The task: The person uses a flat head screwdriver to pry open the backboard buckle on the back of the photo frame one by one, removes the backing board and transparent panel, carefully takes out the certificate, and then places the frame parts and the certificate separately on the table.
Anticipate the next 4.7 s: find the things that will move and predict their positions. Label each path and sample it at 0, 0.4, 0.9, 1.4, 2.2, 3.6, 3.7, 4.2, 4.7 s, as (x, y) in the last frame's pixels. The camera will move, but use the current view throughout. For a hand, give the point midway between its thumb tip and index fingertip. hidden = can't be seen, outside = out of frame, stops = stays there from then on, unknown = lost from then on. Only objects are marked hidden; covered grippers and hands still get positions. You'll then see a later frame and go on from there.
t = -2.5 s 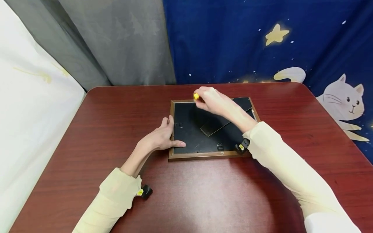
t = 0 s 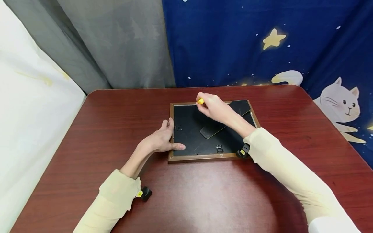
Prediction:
yellow-handled flat head screwdriver: (200, 102) (198, 99) (198, 91) (197, 90) (197, 90) (251, 128) (254, 134) (259, 145) (259, 143)
left hand: (175, 132) (175, 133) (175, 132) (175, 133) (175, 133) (169, 116) (170, 114) (172, 110) (169, 112)
right hand: (194, 103) (192, 102) (192, 91) (192, 88) (191, 89) (250, 125) (254, 131) (258, 142) (259, 142)

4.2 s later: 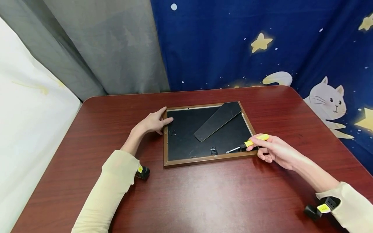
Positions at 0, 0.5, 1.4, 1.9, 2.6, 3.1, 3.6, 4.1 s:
wooden photo frame with black backing: (208, 131) (208, 132) (205, 140) (205, 141) (206, 140) stops
yellow-handled flat head screwdriver: (249, 144) (249, 142) (246, 118) (241, 137) (235, 137) (233, 129) (238, 144) (237, 150)
left hand: (166, 113) (163, 115) (154, 153) (166, 141) (166, 150) (171, 159) (172, 136) (173, 132)
right hand: (248, 141) (249, 141) (246, 117) (241, 134) (234, 135) (232, 126) (237, 143) (236, 149)

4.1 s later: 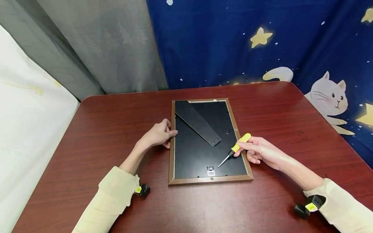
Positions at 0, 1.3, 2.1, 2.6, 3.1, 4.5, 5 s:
wooden photo frame with black backing: (207, 138) (204, 138) (204, 138) (203, 137) (201, 139) (202, 126) (202, 127)
yellow-handled flat head screwdriver: (236, 149) (242, 140) (249, 141) (246, 122) (247, 139) (240, 112) (212, 124)
left hand: (171, 131) (159, 120) (153, 120) (146, 141) (154, 128) (157, 137) (158, 135)
right hand: (235, 148) (241, 141) (246, 140) (242, 121) (246, 138) (236, 111) (209, 120)

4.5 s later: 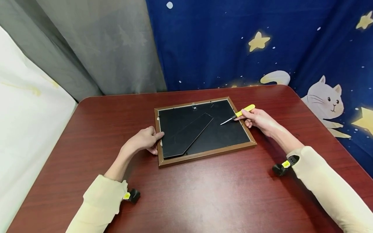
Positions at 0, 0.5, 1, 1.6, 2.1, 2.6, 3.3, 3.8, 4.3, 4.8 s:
yellow-handled flat head screwdriver: (239, 115) (211, 126) (196, 130) (192, 131) (189, 130) (188, 132) (187, 134) (187, 140) (186, 120) (172, 125)
right hand: (235, 114) (209, 123) (191, 126) (187, 128) (184, 128) (182, 133) (182, 138) (181, 145) (181, 119) (167, 123)

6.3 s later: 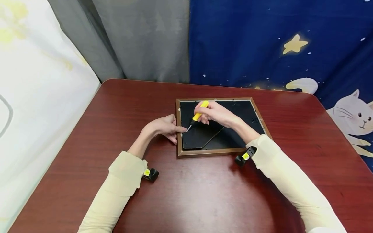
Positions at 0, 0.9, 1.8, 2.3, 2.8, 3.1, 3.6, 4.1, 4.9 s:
yellow-handled flat head screwdriver: (197, 116) (198, 119) (198, 119) (198, 120) (190, 118) (195, 120) (191, 120) (183, 120) (186, 119)
right hand: (192, 112) (194, 116) (193, 117) (193, 117) (184, 117) (191, 118) (184, 119) (177, 123) (182, 119)

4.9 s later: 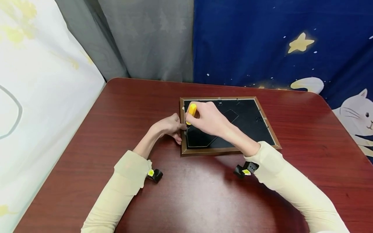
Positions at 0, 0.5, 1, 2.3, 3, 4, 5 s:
yellow-handled flat head screwdriver: (190, 117) (192, 118) (191, 120) (182, 120) (193, 116) (223, 101) (219, 97)
left hand: (180, 130) (181, 127) (181, 129) (185, 129) (181, 133) (182, 126) (182, 121)
right hand: (186, 117) (186, 119) (185, 122) (178, 123) (187, 117) (220, 96) (216, 94)

